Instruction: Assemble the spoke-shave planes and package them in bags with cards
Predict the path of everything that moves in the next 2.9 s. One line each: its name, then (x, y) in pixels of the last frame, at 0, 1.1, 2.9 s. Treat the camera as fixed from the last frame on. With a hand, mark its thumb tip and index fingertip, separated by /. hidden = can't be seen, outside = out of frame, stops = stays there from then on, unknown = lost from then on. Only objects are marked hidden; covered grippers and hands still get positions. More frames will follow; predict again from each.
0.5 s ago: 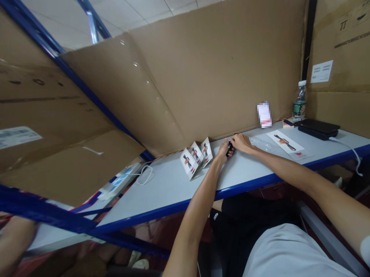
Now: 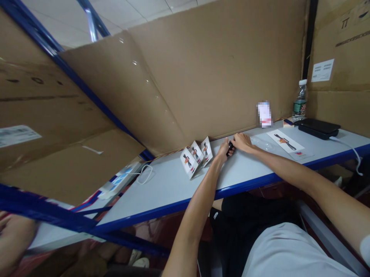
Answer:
bunch of folded printed cards: (196, 157) (196, 157) (204, 151)
left hand: (227, 138)/(231, 144) (233, 141)/(234, 146) (195, 151)/(194, 151)
right hand: (232, 140)/(234, 141) (234, 142)/(235, 143) (235, 148)/(235, 145)

